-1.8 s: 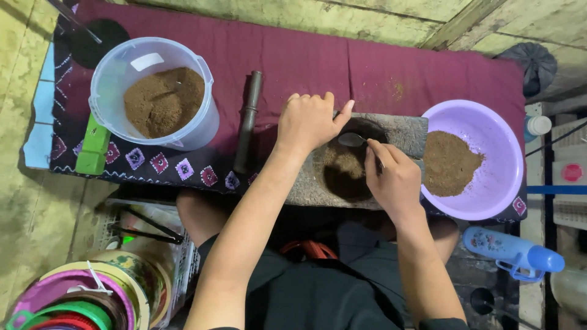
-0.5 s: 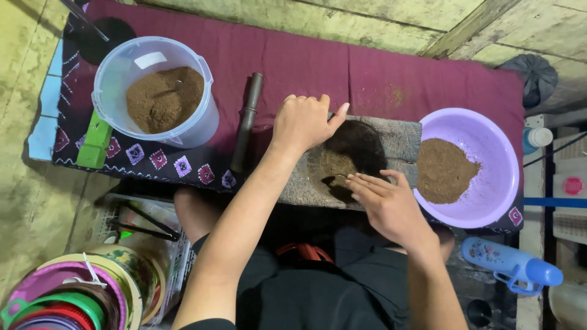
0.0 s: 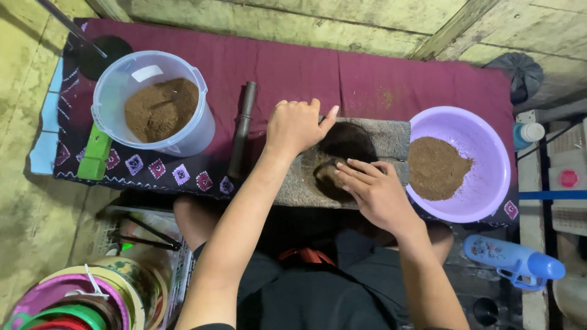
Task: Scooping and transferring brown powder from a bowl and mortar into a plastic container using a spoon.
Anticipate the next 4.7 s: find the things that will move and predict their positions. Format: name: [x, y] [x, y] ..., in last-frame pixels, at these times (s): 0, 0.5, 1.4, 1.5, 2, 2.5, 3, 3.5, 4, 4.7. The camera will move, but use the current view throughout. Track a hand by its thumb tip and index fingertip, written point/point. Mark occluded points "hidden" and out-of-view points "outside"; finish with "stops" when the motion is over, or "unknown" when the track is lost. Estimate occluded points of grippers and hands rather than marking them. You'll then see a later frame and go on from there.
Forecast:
metal spoon: [342, 166] [360, 160] [348, 177] [358, 159] [338, 168] [348, 164] [355, 179] [344, 198] [393, 175] [486, 181]
right hand: [344, 186]/[335, 172] [368, 173]/[361, 164] [357, 189]/[350, 187] [368, 171]/[360, 163] [347, 185]/[339, 177] [358, 173]/[351, 169] [363, 184]/[364, 188] [352, 197]/[351, 200] [408, 180]/[401, 178] [489, 190]/[490, 187]

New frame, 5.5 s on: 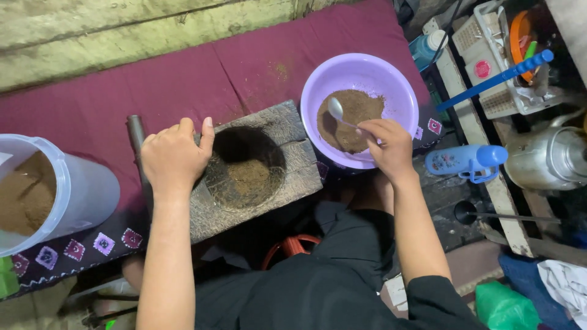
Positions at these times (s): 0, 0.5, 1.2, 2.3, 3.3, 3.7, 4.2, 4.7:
metal spoon: [355, 126] [369, 107] [355, 121] [370, 125] [263, 171] [241, 170] [256, 158] [257, 165]
right hand: [365, 133]/[356, 128] [373, 120]/[369, 115] [367, 139]/[360, 133] [377, 135]/[376, 135] [269, 171]/[269, 170] [240, 179]/[235, 180] [259, 154]/[249, 155] [263, 162]/[248, 165]

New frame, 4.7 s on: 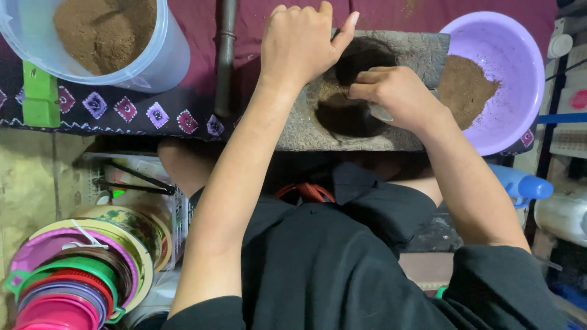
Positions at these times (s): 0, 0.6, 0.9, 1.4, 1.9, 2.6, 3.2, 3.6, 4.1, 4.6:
metal spoon: [368, 102] [352, 96] [356, 102] [347, 103] [356, 100] [365, 130] [359, 127] [360, 122] [368, 130] [375, 132]
left hand: [355, 17]/[317, 30] [357, 21]/[317, 29] [357, 18]/[315, 30] [357, 18]/[314, 31] [355, 20]/[315, 33] [357, 23]/[319, 20] [360, 26]/[321, 27] [362, 28]/[323, 25] [359, 26]/[321, 23] [356, 17]/[321, 20]
right hand: [375, 102]/[358, 98] [361, 96]/[354, 97] [366, 100]/[357, 106] [363, 104]/[349, 109] [353, 97]/[357, 97] [362, 111]/[365, 116] [361, 113]/[359, 112] [363, 118]/[362, 118] [374, 112]/[366, 110] [368, 113]/[367, 111]

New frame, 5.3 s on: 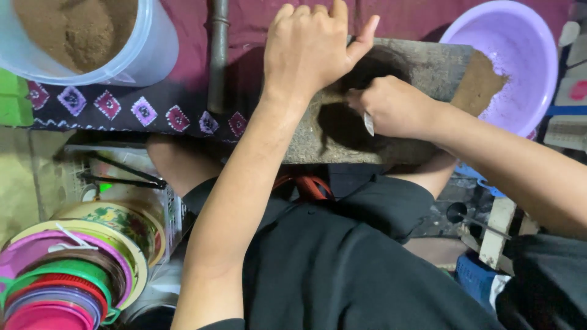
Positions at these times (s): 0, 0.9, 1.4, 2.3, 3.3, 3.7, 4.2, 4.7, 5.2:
metal spoon: [365, 116] [347, 105] [363, 126] [419, 120] [412, 118] [395, 125] [372, 132] [364, 139] [376, 145]
right hand: [371, 112]/[364, 109] [348, 106]/[360, 113] [354, 108]/[341, 108] [401, 107]/[411, 110] [417, 130]/[417, 120] [403, 135]/[404, 132] [380, 135]/[376, 139] [358, 143]/[361, 147] [379, 139]/[377, 146]

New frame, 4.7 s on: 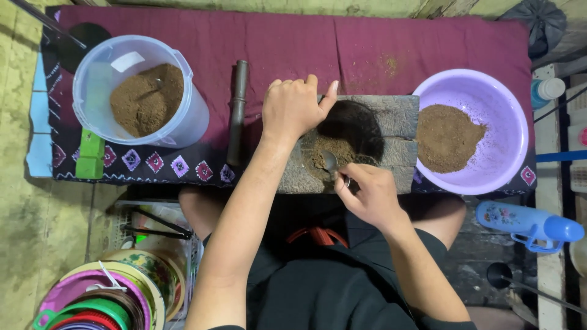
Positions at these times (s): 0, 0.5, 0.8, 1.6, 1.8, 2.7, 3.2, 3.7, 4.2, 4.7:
metal spoon: [341, 174] [347, 177] [373, 167] [489, 165] [507, 159] [458, 168] [470, 164] [465, 168] [392, 170] [353, 155]
right hand: [336, 177]/[340, 181] [349, 171]/[349, 178] [377, 166]/[375, 174] [489, 171]/[488, 169] [512, 172]/[508, 168] [458, 177]/[458, 174] [465, 173]/[467, 170] [466, 172]/[468, 169] [403, 179]/[407, 179] [349, 165]/[348, 157]

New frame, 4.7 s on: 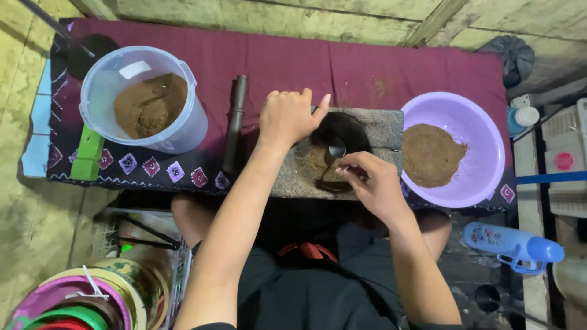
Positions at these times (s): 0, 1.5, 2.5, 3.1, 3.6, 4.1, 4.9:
metal spoon: [345, 161] [338, 163] [360, 168] [341, 178] [334, 181] [377, 175] [485, 167]
right hand: [341, 171]/[340, 163] [336, 175]/[330, 163] [367, 174]/[364, 172] [344, 181]/[341, 180] [339, 182]/[338, 195] [393, 175]/[385, 180] [476, 180]/[475, 174]

